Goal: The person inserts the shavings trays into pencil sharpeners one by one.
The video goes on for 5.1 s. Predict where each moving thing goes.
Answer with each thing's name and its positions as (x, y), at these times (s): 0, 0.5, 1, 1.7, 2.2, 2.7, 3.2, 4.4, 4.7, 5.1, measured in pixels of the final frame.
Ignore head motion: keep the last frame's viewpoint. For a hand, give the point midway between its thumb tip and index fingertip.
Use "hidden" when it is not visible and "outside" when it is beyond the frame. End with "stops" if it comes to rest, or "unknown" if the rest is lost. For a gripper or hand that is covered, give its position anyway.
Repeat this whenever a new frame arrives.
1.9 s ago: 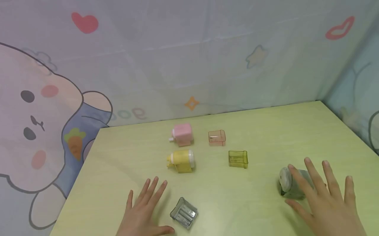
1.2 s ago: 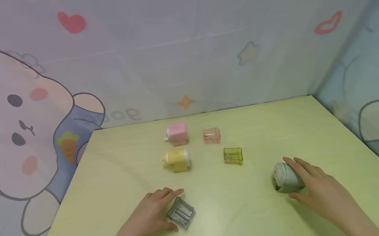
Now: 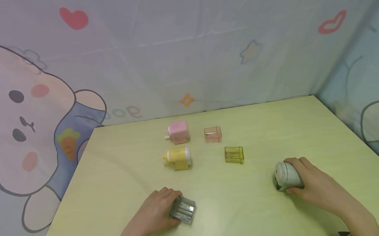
green pencil sharpener: (289, 176) (285, 178) (280, 180) (274, 181) (271, 183) (266, 183) (261, 183) (245, 185) (242, 185) (237, 186)
gray transparent shavings tray: (183, 210) (185, 210) (188, 207) (196, 201) (198, 198) (202, 197) (204, 196) (209, 194) (212, 193) (215, 192)
left hand: (186, 200) (188, 202) (190, 202) (196, 199) (199, 197) (202, 195) (204, 194) (209, 193) (212, 192) (214, 191)
right hand: (282, 173) (278, 174) (275, 176) (269, 177) (267, 178) (262, 179) (257, 179) (243, 181) (239, 182) (236, 183)

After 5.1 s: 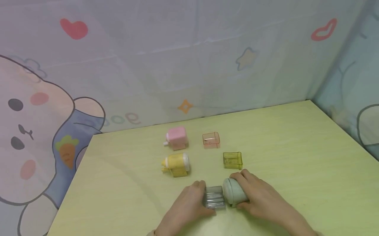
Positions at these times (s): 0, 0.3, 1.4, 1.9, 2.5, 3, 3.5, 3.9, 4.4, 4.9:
left hand: (213, 197) (215, 197) (217, 196) (218, 196) (218, 195) (221, 193) (224, 196) (221, 194) (226, 195) (226, 194)

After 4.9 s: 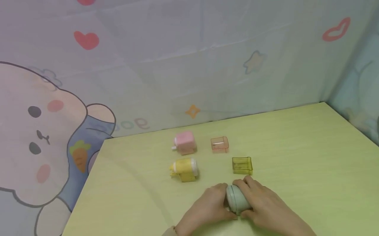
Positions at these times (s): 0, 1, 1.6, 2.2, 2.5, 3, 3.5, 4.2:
left hand: (235, 200) (236, 197) (208, 172) (198, 164) (198, 163) (196, 163) (193, 166) (194, 166)
right hand: (237, 194) (234, 185) (248, 161) (250, 158) (246, 159) (245, 159) (245, 163) (241, 163)

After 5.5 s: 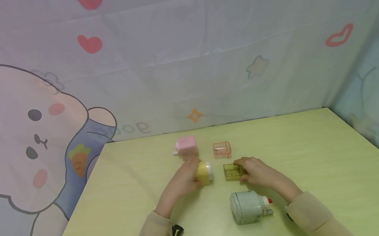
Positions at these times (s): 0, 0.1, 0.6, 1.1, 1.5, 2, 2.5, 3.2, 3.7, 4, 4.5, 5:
yellow pencil sharpener: (202, 173) (203, 173) (208, 172) (212, 171) (215, 171) stops
left hand: (205, 169) (206, 170) (210, 169) (214, 168) (216, 167) stops
right hand: (237, 168) (237, 169) (236, 169) (235, 169) (234, 169) (234, 169) (232, 170) (229, 166) (229, 167) stops

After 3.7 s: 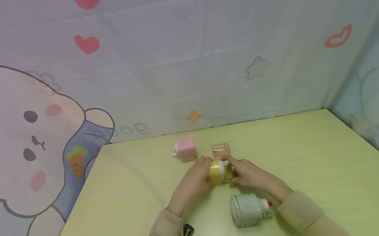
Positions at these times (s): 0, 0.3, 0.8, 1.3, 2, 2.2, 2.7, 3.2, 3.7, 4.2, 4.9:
right hand: (228, 168) (227, 168) (225, 168) (225, 168) (222, 168) (222, 168) stops

